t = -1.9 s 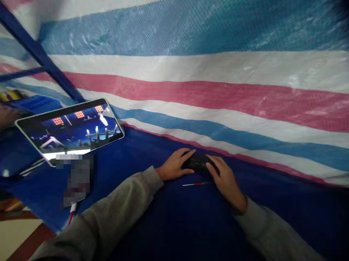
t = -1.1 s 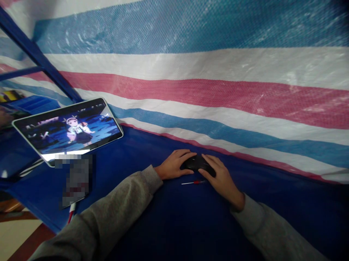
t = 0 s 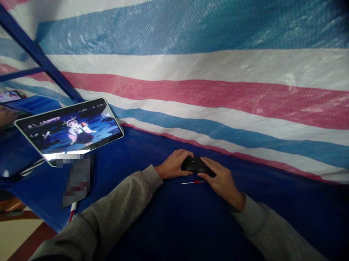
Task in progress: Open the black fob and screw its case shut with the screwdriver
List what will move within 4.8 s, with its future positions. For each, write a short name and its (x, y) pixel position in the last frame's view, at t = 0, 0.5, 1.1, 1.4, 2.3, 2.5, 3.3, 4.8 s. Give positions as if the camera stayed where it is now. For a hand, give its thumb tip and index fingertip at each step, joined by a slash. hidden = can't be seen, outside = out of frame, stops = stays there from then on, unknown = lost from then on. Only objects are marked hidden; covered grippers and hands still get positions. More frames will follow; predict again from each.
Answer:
black curved top cover: (198, 165) (199, 165) (199, 164) (199, 158) (197, 153) (197, 154) (201, 153) (200, 151)
left hand: (192, 174)/(195, 159) (193, 174)/(195, 159) (194, 176)/(196, 154) (191, 162)/(194, 152) (188, 156)/(189, 143) (188, 156)/(190, 145) (193, 167)/(194, 159) (193, 166)/(198, 152)
right hand: (199, 172)/(199, 158) (199, 171)/(200, 158) (201, 170)/(200, 157) (205, 164)/(203, 153) (209, 161)/(205, 150) (208, 162)/(204, 152) (209, 163)/(208, 151) (204, 166)/(201, 157)

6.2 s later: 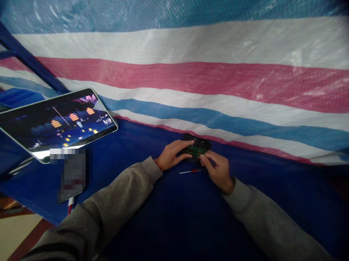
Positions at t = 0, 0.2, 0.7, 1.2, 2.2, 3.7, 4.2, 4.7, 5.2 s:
black curved top cover: (197, 141) (197, 141) (197, 141) (197, 141) (197, 141) (197, 141) (197, 141) (200, 144) (200, 151)
left hand: (192, 158)/(195, 143) (191, 157)/(195, 145) (191, 157)/(194, 145) (192, 161)/(193, 150) (192, 155)/(194, 147) (191, 157)/(190, 151) (191, 157)/(190, 151) (190, 156)/(190, 149) (191, 157)/(194, 142)
right hand: (202, 156)/(201, 163) (202, 156)/(200, 161) (198, 156)/(200, 146) (200, 155)/(198, 152) (206, 154)/(203, 162) (207, 152)/(202, 157) (207, 151)/(205, 147) (208, 148)/(206, 145) (210, 153)/(210, 149)

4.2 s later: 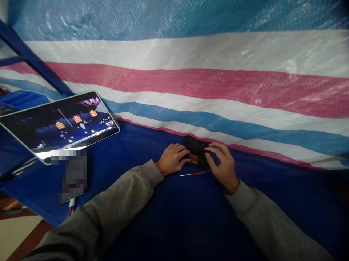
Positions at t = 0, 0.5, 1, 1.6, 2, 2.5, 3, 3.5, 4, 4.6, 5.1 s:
black curved top cover: (197, 144) (200, 147) (201, 154) (198, 154) (197, 156) (197, 157) (196, 157) (196, 157) (196, 156) (196, 155) (196, 159)
left hand: (191, 160)/(190, 154) (191, 159)/(190, 152) (191, 160)/(194, 145) (193, 162)/(195, 145) (195, 167)/(195, 143) (193, 167)/(194, 142) (192, 166)/(194, 142) (192, 166)/(194, 143) (191, 166)/(194, 143) (193, 160)/(191, 141) (194, 165)/(198, 152)
right hand: (208, 154)/(205, 150) (208, 151)/(206, 148) (210, 156)/(210, 152) (201, 161)/(202, 147) (198, 164)/(201, 146) (197, 163)/(198, 148) (196, 163)/(195, 150) (196, 163)/(195, 150) (198, 163)/(196, 150) (202, 160)/(199, 146) (203, 155)/(200, 148)

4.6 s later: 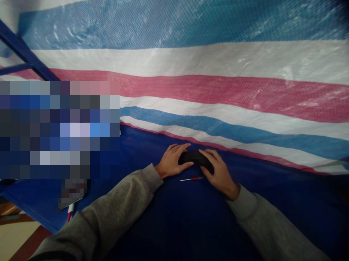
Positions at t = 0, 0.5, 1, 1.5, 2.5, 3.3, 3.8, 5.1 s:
black mouse-shaped fob base: (196, 158) (196, 160) (196, 158) (196, 158) (195, 157) (192, 152) (192, 156) (192, 156)
small red and purple screwdriver: (195, 178) (195, 178) (196, 178) (208, 159) (210, 154) (202, 151) stops
left hand: (193, 164)/(191, 145) (194, 169)/(198, 156) (193, 166)/(198, 152) (190, 158)/(194, 149) (192, 166)/(197, 153) (192, 163)/(192, 160) (192, 161)/(190, 158) (191, 160)/(189, 157)
right hand: (202, 165)/(199, 150) (204, 159)/(200, 152) (209, 180)/(206, 177) (210, 159)/(210, 157) (210, 154)/(212, 157) (205, 149)/(203, 147) (206, 148)/(204, 147) (203, 150)/(201, 148)

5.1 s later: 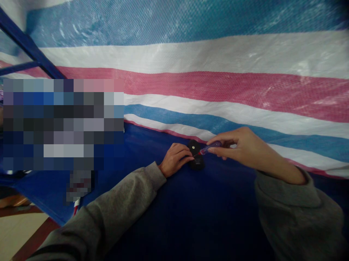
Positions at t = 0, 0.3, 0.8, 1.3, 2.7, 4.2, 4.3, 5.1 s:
small red and purple screwdriver: (204, 151) (205, 148) (203, 151) (204, 152) (201, 158) (201, 153) (202, 152) (217, 144)
left hand: (194, 159)/(193, 156) (195, 160)/(192, 157) (196, 162)/(193, 158) (197, 164)/(193, 159) (199, 168)/(197, 161) (194, 159)/(191, 157) (195, 160)/(193, 152) (196, 166)/(199, 151)
right hand: (208, 149)/(206, 147) (211, 146)/(208, 145) (207, 149)/(205, 148) (208, 150)/(206, 150) (202, 156)/(204, 159) (206, 153)/(202, 151) (207, 151)/(203, 150) (221, 141)/(218, 142)

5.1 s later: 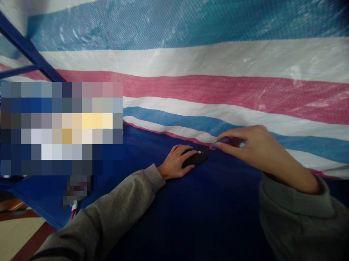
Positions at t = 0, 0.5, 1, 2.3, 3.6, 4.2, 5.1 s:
right hand: (219, 143)/(216, 144) (219, 143)/(218, 145) (218, 144)/(218, 148) (218, 140)/(212, 142) (214, 140)/(210, 142) stops

